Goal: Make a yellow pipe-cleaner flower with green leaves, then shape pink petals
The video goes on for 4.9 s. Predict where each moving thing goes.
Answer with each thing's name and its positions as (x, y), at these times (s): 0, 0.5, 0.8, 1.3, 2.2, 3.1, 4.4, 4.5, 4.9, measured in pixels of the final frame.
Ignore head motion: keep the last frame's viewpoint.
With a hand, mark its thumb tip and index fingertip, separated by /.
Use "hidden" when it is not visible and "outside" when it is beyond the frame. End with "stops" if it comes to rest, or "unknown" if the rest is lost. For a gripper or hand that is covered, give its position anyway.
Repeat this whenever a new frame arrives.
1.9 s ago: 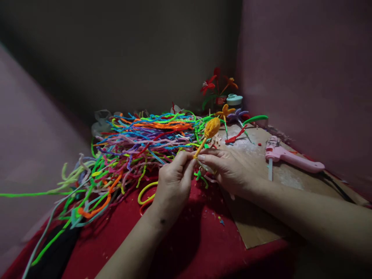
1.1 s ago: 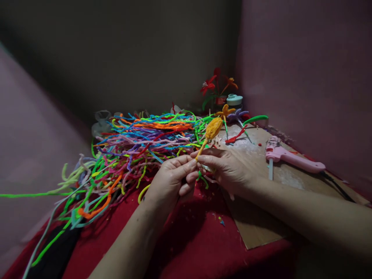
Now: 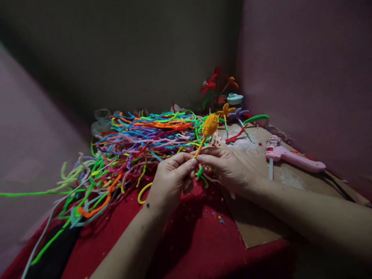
left hand: (200, 160)/(197, 164) (198, 161)/(196, 168) (200, 162)/(197, 162) (193, 167)/(202, 162) (199, 160)/(199, 168) (195, 163)/(198, 165) (193, 164)/(199, 163) (194, 162)/(199, 165) (198, 160)/(197, 166)

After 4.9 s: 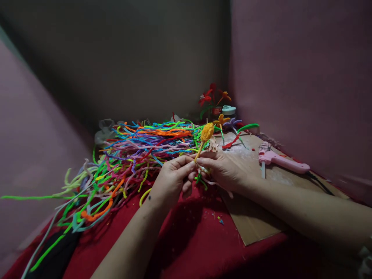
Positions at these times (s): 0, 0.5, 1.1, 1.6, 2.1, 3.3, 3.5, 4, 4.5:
yellow pipe-cleaner flower with stem: (203, 142) (209, 144) (205, 144) (210, 144) (213, 147) (207, 141) (208, 141) (209, 141) (207, 138)
left hand: (198, 162)/(197, 168) (200, 167)/(200, 167) (196, 164)/(197, 169) (202, 166)/(202, 173) (194, 166)/(201, 160) (197, 165)/(199, 169) (197, 166)/(201, 172) (200, 166)/(199, 170) (200, 164)/(203, 177)
right hand: (197, 162)/(192, 162) (199, 160)/(200, 159) (196, 165)/(194, 163) (198, 161)/(192, 159) (197, 162)/(193, 162) (198, 166)/(192, 160) (198, 166)/(192, 160) (198, 161)/(194, 160) (199, 161)/(189, 157)

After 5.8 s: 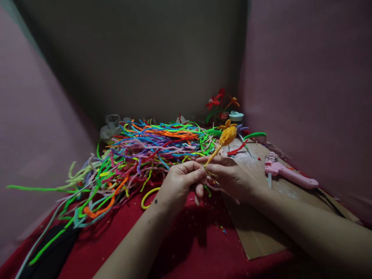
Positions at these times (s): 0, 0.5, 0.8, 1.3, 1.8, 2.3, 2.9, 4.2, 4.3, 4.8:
yellow pipe-cleaner flower with stem: (221, 146) (225, 147) (222, 145) (220, 143) (219, 142) (220, 142) (219, 142) (222, 143) (220, 141) (216, 140)
left hand: (206, 170)/(206, 180) (214, 175)/(212, 172) (208, 170)/(203, 174) (210, 173)/(210, 181) (214, 173)/(211, 175) (206, 167)/(204, 176) (207, 173)/(208, 181) (209, 168)/(207, 178) stops
right hand: (205, 167)/(196, 161) (207, 165)/(199, 163) (204, 168)/(196, 161) (207, 165)/(199, 160) (207, 163)/(203, 164) (207, 166)/(204, 164) (210, 166)/(203, 164) (207, 166)/(204, 165) (207, 165)/(204, 164) (209, 166)/(205, 167)

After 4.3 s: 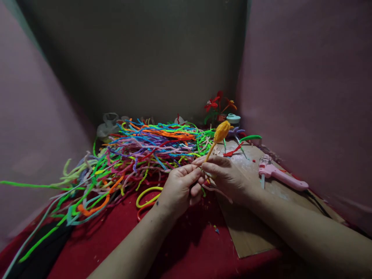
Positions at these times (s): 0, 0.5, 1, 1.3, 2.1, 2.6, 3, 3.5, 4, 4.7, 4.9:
yellow pipe-cleaner flower with stem: (215, 143) (212, 141) (228, 121) (234, 127) (233, 131) (219, 145) (216, 146) (215, 146) (219, 149) (217, 147) (216, 147)
green pipe-cleaner leaf: (199, 179) (199, 179) (199, 179) (207, 167) (195, 149) (195, 143) (204, 141) (203, 141) (208, 142) stops
left hand: (204, 168)/(202, 180) (204, 167)/(203, 179) (200, 165)/(199, 170) (202, 173)/(205, 173) (200, 167)/(196, 164) (212, 172)/(205, 171) (212, 171)/(206, 176) (206, 175)/(207, 175) (207, 173)/(210, 173) stops
right hand: (202, 165)/(199, 164) (204, 167)/(200, 167) (217, 147)/(211, 150) (225, 149)/(219, 150) (223, 153)/(217, 155) (211, 168)/(210, 171) (210, 170)/(212, 178) (210, 168)/(211, 175) (210, 168)/(214, 184) (213, 166)/(213, 180) (210, 170)/(206, 176)

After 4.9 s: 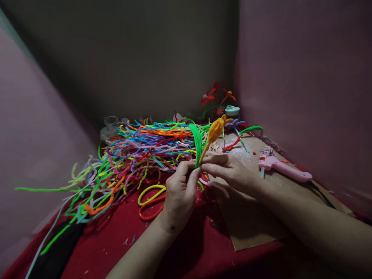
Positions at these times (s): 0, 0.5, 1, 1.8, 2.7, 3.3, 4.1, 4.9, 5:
yellow pipe-cleaner flower with stem: (208, 143) (214, 144) (205, 142) (211, 141) (210, 138) (220, 128) (216, 146) (208, 139) (206, 138)
green pipe-cleaner leaf: (198, 141) (199, 142) (216, 144) (223, 148) (223, 144) (213, 143) (201, 138) (218, 140) (217, 140)
left hand: (199, 170)/(202, 168) (201, 171)/(203, 175) (205, 172)/(204, 180) (203, 173)/(201, 165) (206, 169)/(204, 183) (209, 173)/(210, 176) (202, 176)/(205, 188) (205, 169)/(206, 174) (204, 169)/(201, 180)
right hand: (202, 168)/(198, 174) (204, 167)/(199, 169) (204, 170)/(197, 164) (202, 167)/(198, 161) (206, 167)/(198, 161) (205, 164)/(203, 162) (203, 175)/(194, 173) (202, 171)/(196, 163) (201, 173)/(195, 162)

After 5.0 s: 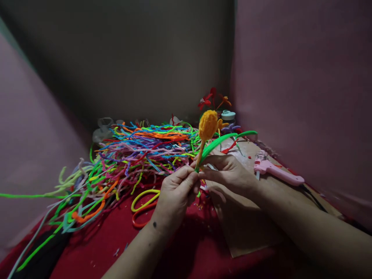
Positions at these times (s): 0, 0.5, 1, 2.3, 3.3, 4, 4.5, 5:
yellow pipe-cleaner flower with stem: (203, 142) (206, 145) (211, 142) (212, 144) (213, 145) (208, 140) (209, 140) (207, 136)
green pipe-cleaner leaf: (214, 144) (225, 148) (228, 151) (198, 139) (216, 151) (224, 145) (226, 148) (214, 139)
left hand: (201, 173)/(199, 184) (204, 182)/(205, 193) (200, 174)/(204, 175) (201, 175)/(204, 183) (202, 184)/(206, 195) (202, 173)/(206, 181) (203, 176)/(208, 177) (199, 171)/(200, 179)
right hand: (199, 177)/(193, 166) (204, 177)/(194, 175) (200, 168)/(194, 167) (200, 171)/(194, 165) (206, 182)/(197, 175) (201, 173)/(193, 167) (201, 171)/(196, 168) (202, 167)/(192, 167)

